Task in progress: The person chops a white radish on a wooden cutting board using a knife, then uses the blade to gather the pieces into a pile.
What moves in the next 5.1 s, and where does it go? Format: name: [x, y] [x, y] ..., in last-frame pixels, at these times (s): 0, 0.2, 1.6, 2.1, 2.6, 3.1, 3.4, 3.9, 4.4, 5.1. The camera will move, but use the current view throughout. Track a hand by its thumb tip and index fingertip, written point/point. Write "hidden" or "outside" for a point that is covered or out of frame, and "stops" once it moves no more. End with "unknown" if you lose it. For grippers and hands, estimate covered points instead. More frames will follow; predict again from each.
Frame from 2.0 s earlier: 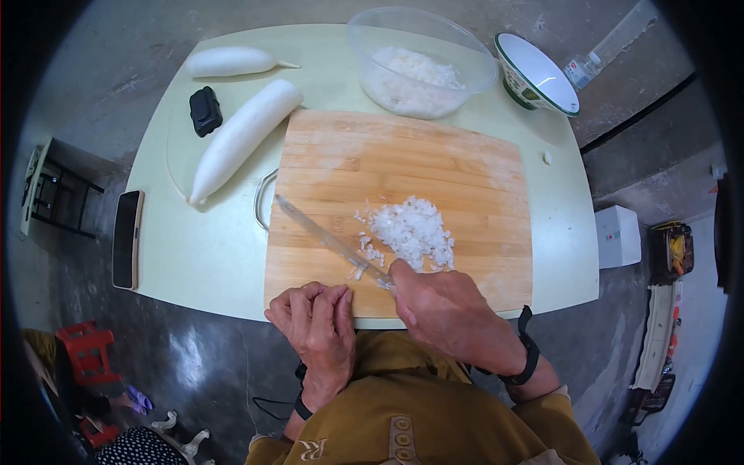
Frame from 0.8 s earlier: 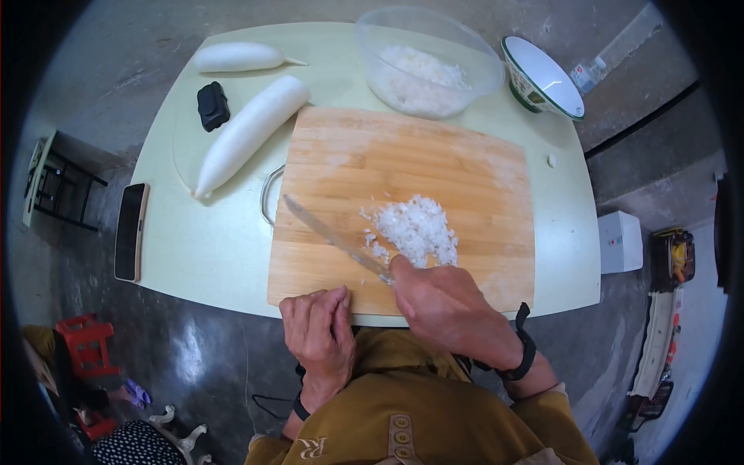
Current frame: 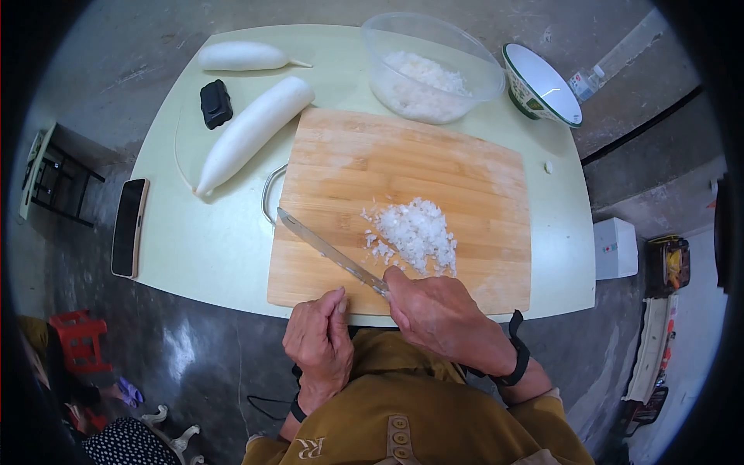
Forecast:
kitchen knife with black handle: [344, 263] [367, 242] [404, 218] [431, 218] [430, 277] [431, 244] [425, 235] [433, 200] [430, 200] [444, 185]
pile of chopped white radish: [415, 234] [415, 234] [415, 234] [415, 234] [415, 234] [415, 222] [413, 216] stops
left hand: [337, 298]/[336, 289] [341, 297]/[338, 289] [367, 263]/[365, 257] [366, 266]/[363, 261] [351, 286]/[351, 284] [363, 285]/[360, 287] [368, 283]/[364, 288] [377, 276]/[369, 288] stops
right hand: [397, 301]/[401, 293] [410, 282]/[416, 274] [440, 272]/[449, 257] [469, 283]/[477, 263] [485, 298]/[483, 281] [487, 245]/[480, 228] [485, 236]/[478, 219] [495, 239]/[493, 218] [491, 245]/[489, 222] [490, 257]/[487, 219]

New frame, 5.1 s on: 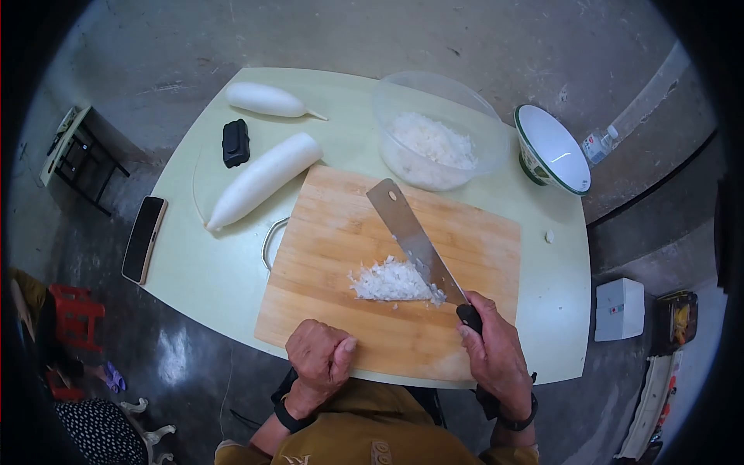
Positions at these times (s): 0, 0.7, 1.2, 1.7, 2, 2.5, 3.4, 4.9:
kitchen knife with black handle: [427, 258] [415, 260] [404, 268] [406, 279] [410, 279] stops
right hand: [461, 331]/[464, 294] [459, 332]/[459, 292] [451, 325]/[447, 286] [445, 340]/[455, 297] [446, 342]/[453, 315] [446, 342]/[456, 316] [445, 341]/[454, 318] [447, 340]/[454, 324]

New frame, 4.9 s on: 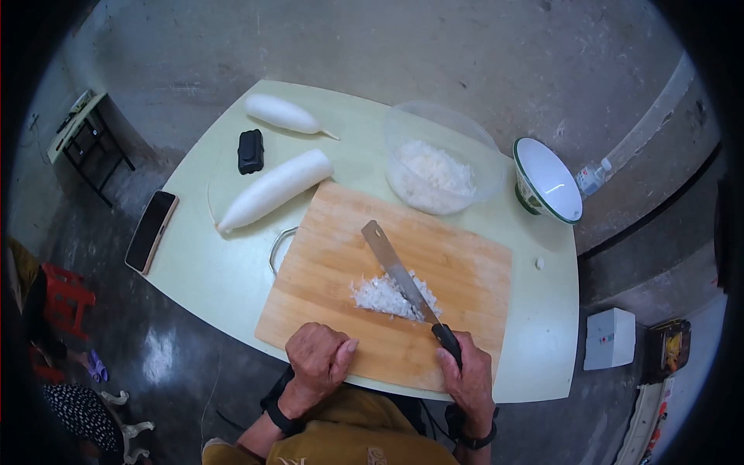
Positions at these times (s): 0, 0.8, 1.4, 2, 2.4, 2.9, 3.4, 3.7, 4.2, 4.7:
kitchen knife with black handle: [408, 287] [422, 280] [416, 277] [403, 285] [427, 279] [427, 278] [428, 278] [420, 283] stops

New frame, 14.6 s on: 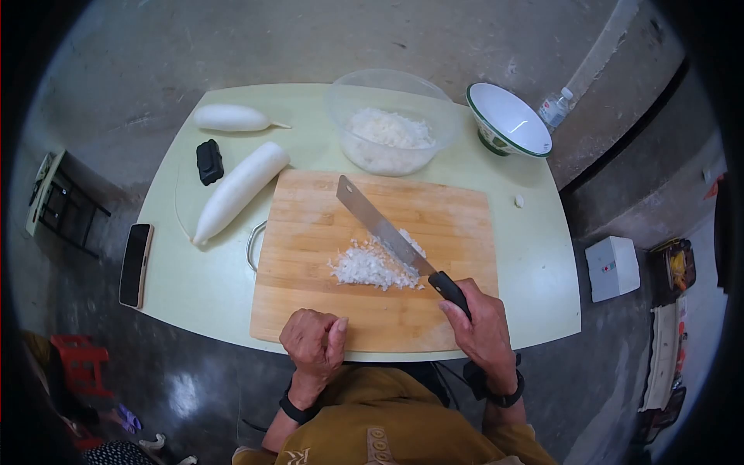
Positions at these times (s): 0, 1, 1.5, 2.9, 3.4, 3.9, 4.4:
kitchen knife with black handle: [403, 249] [402, 246] [391, 247] [385, 253] [390, 248] [399, 246] [360, 283]
right hand: [441, 303]/[448, 293] [437, 299]/[445, 288] [430, 303]/[439, 291] [426, 300]/[434, 290] [430, 299]/[438, 287] [435, 298]/[441, 287] [410, 327]/[417, 310]

